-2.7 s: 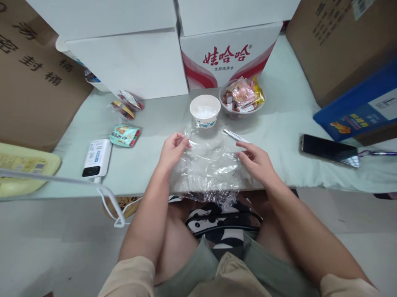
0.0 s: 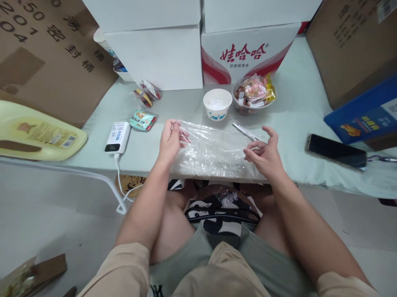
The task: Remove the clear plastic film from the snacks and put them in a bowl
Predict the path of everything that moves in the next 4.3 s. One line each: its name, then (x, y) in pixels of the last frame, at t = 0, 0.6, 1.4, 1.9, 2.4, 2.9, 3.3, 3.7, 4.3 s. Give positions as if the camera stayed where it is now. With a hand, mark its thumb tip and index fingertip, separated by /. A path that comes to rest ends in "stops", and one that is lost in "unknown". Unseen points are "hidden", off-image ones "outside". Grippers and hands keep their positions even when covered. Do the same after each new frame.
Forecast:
clear plastic film: (212, 151) (213, 156) (212, 142) (215, 141) (214, 151) (209, 150) (213, 142) (214, 140) (216, 134)
left hand: (182, 121)/(181, 125) (202, 133)/(196, 132) (205, 136)/(193, 117) (208, 142)/(203, 121) (202, 143)/(203, 141) (202, 137)/(198, 130) (204, 136)/(203, 135) (200, 134)/(200, 132) (203, 137)/(198, 125)
right hand: (243, 149)/(258, 131) (246, 146)/(250, 134) (226, 137)/(236, 126) (229, 140)/(234, 122) (227, 140)/(226, 140) (223, 140)/(232, 126) (222, 137)/(228, 140) (225, 139)/(225, 133) (232, 135)/(237, 133)

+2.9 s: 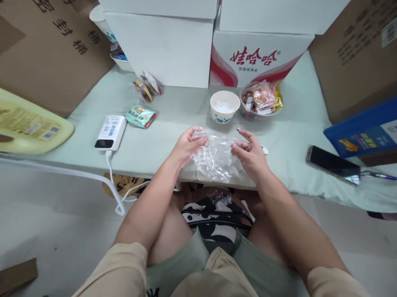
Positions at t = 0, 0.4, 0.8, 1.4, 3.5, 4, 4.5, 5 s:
clear plastic film: (215, 155) (220, 147) (221, 145) (223, 139) hidden hidden hidden hidden
clear plastic film: (141, 116) (141, 116) (141, 116) (141, 116) (141, 116) (141, 116) (147, 107) (223, 128)
green and red snack packets: (141, 116) (141, 116) (141, 116) (141, 116) (141, 116) (141, 116) (147, 106) (223, 130)
left hand: (210, 141)/(204, 133) (211, 140)/(209, 138) (208, 137)/(206, 134) (209, 141)/(203, 127) (199, 128)/(200, 135) (201, 134)/(194, 143) (201, 150)/(201, 157) (204, 145)/(207, 147)
right hand: (232, 146)/(240, 132) (231, 143)/(235, 146) (235, 145)/(232, 138) (240, 141)/(244, 140) unknown

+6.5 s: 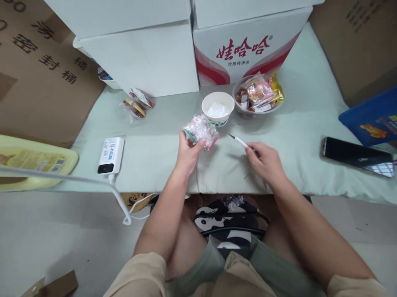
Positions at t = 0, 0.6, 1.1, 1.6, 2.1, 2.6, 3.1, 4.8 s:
clear plastic film: (202, 131) (222, 149) (222, 158) (217, 156) (214, 150) (224, 152) (234, 153) (218, 165)
green and red snack packets: (201, 132) (221, 150) (224, 159) (224, 162) (218, 154) (227, 157) (237, 159) (233, 162)
white utility knife: (242, 143) (261, 144) stops
left hand: (208, 139)/(195, 127) (221, 162)/(219, 153) (214, 152)/(213, 155) (201, 136)/(200, 141) (186, 122)/(185, 128) (220, 149)/(216, 158) (226, 160)/(221, 162) (205, 150)/(196, 150)
right hand: (246, 149)/(241, 151) (247, 149)/(241, 144) (241, 162)/(233, 158) (236, 162)/(231, 161) (251, 180)/(250, 186) (235, 181)/(225, 171) (219, 208)/(218, 207) (258, 154)/(247, 149)

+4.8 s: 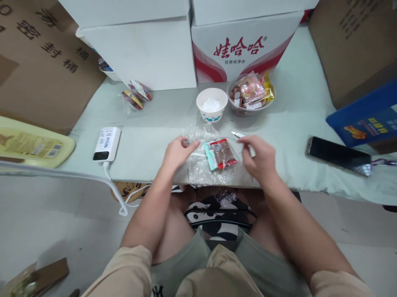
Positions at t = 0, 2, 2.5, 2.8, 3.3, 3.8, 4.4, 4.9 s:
green and red snack packets: (220, 154) (249, 80) (250, 85) (248, 92) (235, 89) (236, 88) (236, 91) (241, 89)
left hand: (197, 143)/(188, 143) (201, 138)/(201, 141) (203, 137)/(202, 140) (204, 138)/(203, 141) stops
right hand: (244, 147)/(234, 143) (252, 85)/(257, 81) (242, 84)/(256, 63) (242, 94)/(246, 74) (230, 93)/(231, 79) (234, 93)/(234, 82) (235, 79)/(239, 61) (244, 83)/(248, 65)

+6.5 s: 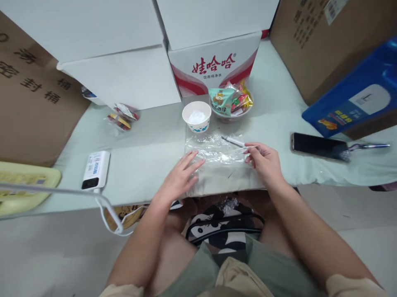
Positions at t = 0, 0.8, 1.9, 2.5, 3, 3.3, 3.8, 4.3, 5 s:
clear plastic film: (217, 155) (206, 156) (192, 161) (197, 166) (186, 166) (187, 164) (193, 166) (199, 165) (190, 158)
left hand: (197, 176)/(203, 163) (174, 148)/(174, 155) (161, 152)/(163, 153) (167, 147)/(173, 139) (157, 140)/(159, 135) (159, 139)/(160, 135) (168, 139)/(168, 135) (169, 138)/(169, 134) (163, 138)/(161, 135)
right hand: (247, 145)/(243, 145) (239, 144)/(239, 150) (219, 162)/(217, 146) (219, 171)/(224, 145) (206, 178)/(205, 168) (209, 178)/(216, 174) (217, 181)/(229, 165) (240, 180)/(251, 173) (212, 184)/(219, 164)

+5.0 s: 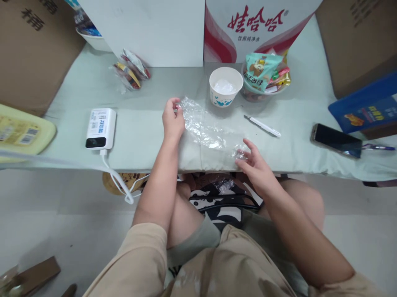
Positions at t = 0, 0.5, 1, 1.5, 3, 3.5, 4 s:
clear plastic film: (211, 132) (209, 133) (219, 151) (218, 139) (232, 147) (225, 140) (231, 142)
left hand: (182, 106)/(180, 101) (178, 104)/(177, 99) (195, 116)/(199, 109) (216, 123)/(216, 113) (221, 126)/(220, 125) (215, 124)/(216, 122) (222, 128)/(217, 111)
right hand: (234, 160)/(241, 142) (234, 154)/(245, 142) (259, 162)/(264, 152) (223, 147)/(226, 146) (249, 130)/(245, 126) (243, 148)/(232, 148) (240, 134)/(240, 129)

